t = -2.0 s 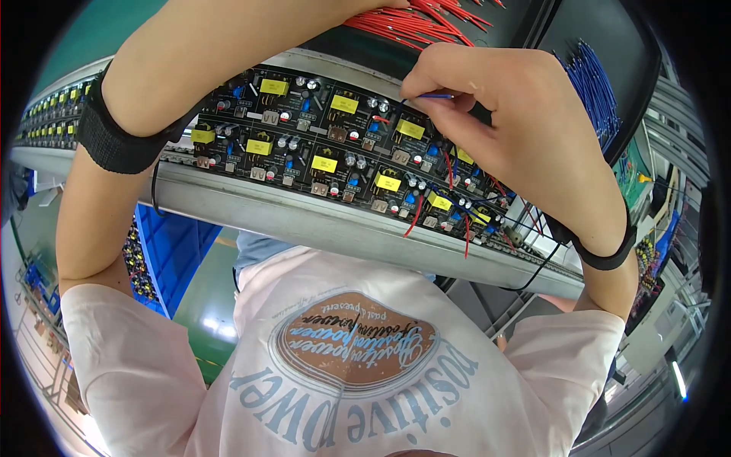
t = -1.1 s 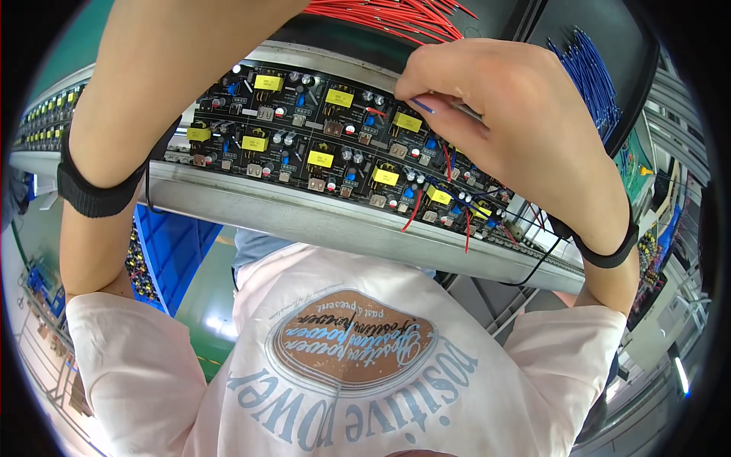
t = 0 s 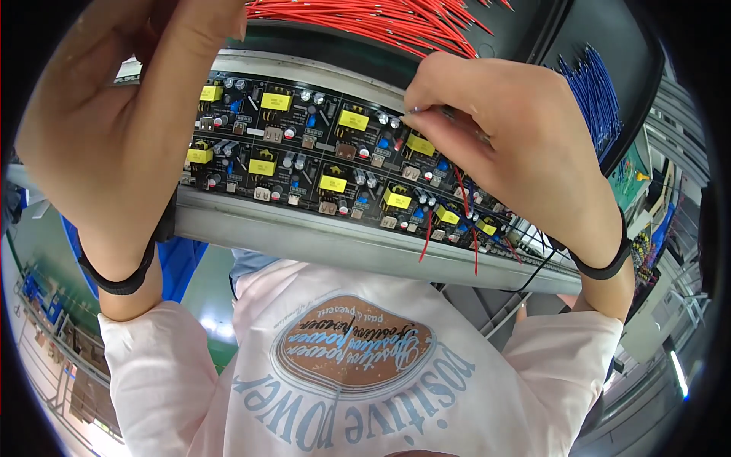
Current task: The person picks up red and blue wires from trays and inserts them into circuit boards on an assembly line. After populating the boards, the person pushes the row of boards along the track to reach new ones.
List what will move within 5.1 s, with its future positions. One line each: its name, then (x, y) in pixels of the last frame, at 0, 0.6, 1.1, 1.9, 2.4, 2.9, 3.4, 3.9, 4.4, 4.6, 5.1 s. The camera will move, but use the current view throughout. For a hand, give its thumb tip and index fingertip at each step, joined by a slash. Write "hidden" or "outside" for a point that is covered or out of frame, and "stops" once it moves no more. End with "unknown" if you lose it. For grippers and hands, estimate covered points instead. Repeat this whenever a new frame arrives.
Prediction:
blue wire: (416, 111) (489, 96) hidden hidden hidden hidden hidden hidden hidden hidden hidden
red wire: (243, 23) outside outside (273, 36) (296, 113) (326, 177) (337, 187) (354, 210) (366, 194) (365, 191) hidden
blue wire: hidden hidden hidden (570, 72) hidden hidden hidden (426, 101) stops
blue wire: hidden hidden hidden hidden hidden hidden hidden hidden (562, 80) (569, 82) (463, 143)
left hand: (204, 24)/(216, 8) (231, 3)/outside (214, 16)/(229, 3) (226, 53)/(251, 29) (235, 123)/(279, 90) (280, 189)/(313, 157) (297, 201)/(316, 180) (328, 222)/(339, 213) (345, 209)/(358, 199) (341, 210)/(354, 200) (348, 215)/(364, 196)
right hand: (432, 119)/(429, 105) (539, 120)/(532, 103) (639, 159)/(646, 151) (591, 107)/(592, 88) (441, 139)/(448, 135) (437, 130)/(442, 125) (448, 154)/(451, 148) (505, 131)/(517, 105) (574, 105)/(585, 97) (582, 108)/(594, 105) (537, 186)/(556, 181)

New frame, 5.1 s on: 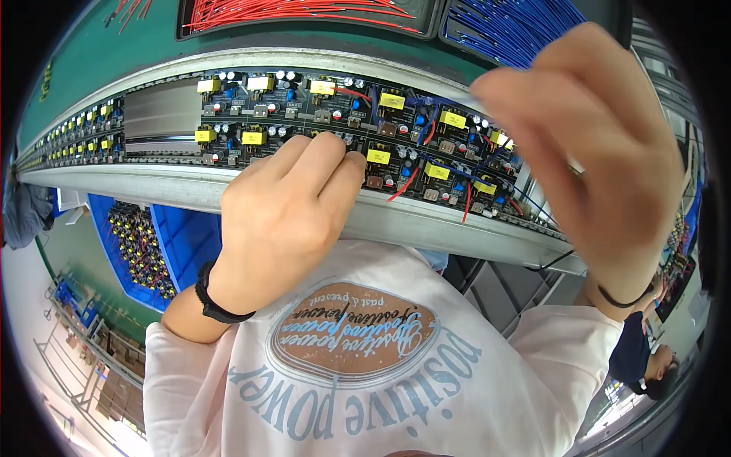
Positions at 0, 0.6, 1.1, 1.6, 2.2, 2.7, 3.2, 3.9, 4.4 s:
black circuit board panel: (361, 130) (361, 130) (361, 130) (361, 130) (371, 128) (379, 130) (420, 144) (402, 138) (402, 138)
blue wire: (443, 98) hidden hidden hidden hidden (447, 141) stops
blue wire: hidden hidden hidden hidden hidden hidden (540, 33) (426, 40) (400, 75)
left hand: (340, 183)/(352, 163) (347, 188)/(357, 162) (343, 184)/(359, 155) (342, 184)/(347, 156) (231, 141)/(203, 123) (217, 115)/(192, 123) (257, 110)/(230, 121) outside (303, 7)/outside
right hand: (517, 117)/(535, 106) (438, 138)/(446, 124) (438, 142)/(445, 129) (433, 163)/(437, 149) (413, 164)/(419, 147) (571, 34)/(586, 30) (546, 33)/(547, 22) (483, 36)/(470, 13) (432, 75)/(428, 63)

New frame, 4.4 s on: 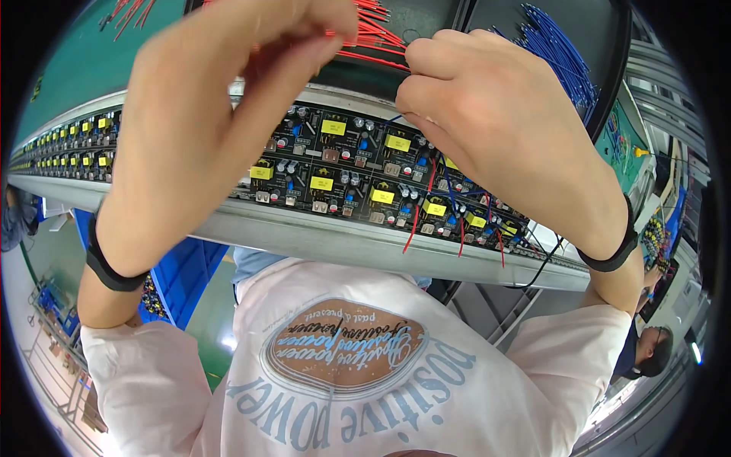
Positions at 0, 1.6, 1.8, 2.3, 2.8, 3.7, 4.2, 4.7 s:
blue wire: (396, 118) (408, 77) stops
red wire: (333, 34) (334, 115) (339, 114) (349, 122) (361, 131) stops
blue wire: hidden hidden (515, 53) (523, 51) (537, 51) hidden hidden (378, 175)
red wire: hidden hidden hidden hidden hidden hidden (304, 196) (353, 205)
left hand: (314, 54)/(335, 31) (322, 137)/(317, 133) (318, 139)/(322, 132) (325, 153)/(346, 135) (323, 107)/(347, 90) outside (264, 192)/(278, 176) (335, 215)/(339, 206)
right hand: (427, 119)/(425, 109) (536, 69)/(546, 63) (534, 66)/(543, 58) (540, 65)/(545, 61) (545, 69)/(552, 62) (430, 174)/(436, 169) (413, 196)/(412, 192) (412, 181)/(412, 178)

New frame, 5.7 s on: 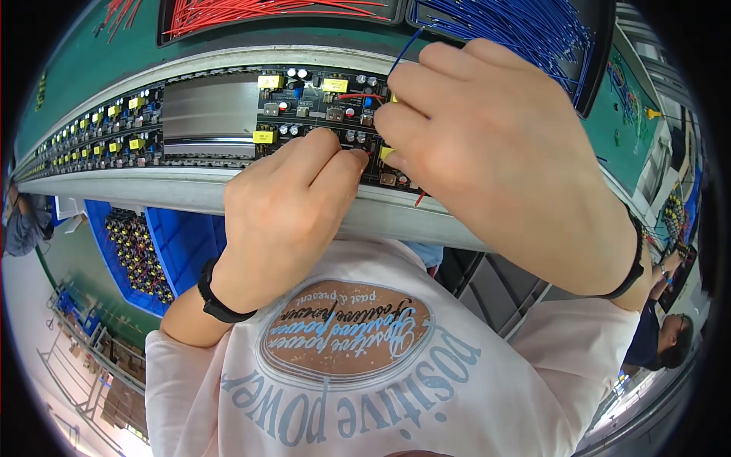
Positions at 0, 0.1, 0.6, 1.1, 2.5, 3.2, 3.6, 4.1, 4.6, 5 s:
red wire: (365, 153) (370, 151) (373, 168) (376, 185) stops
blue wire: hidden hidden hidden outside hidden (378, 78) stops
red wire: hidden hidden hidden hidden (289, 45) hidden hidden (329, 101) stops
blue wire: hidden hidden hidden hidden hidden hidden hidden hidden (514, 36) outside
left hand: (341, 178)/(349, 165) (344, 179)/(351, 162) (347, 178)/(368, 152) (230, 38)/(246, 12) (252, 64)/(268, 45) (315, 113)/(310, 107) (320, 122)/(334, 103) (295, 48)/(307, 22) outside outside
right hand: (419, 160)/(414, 143) (433, 146)/(429, 126) (528, 37)/(532, 24) (534, 24)/(530, 3) (401, 93)/(369, 77) (519, 45)/(516, 24) (522, 35)/(524, 25) (538, 25)/(531, 9) (526, 32)/(524, 23) (538, 15)/outside

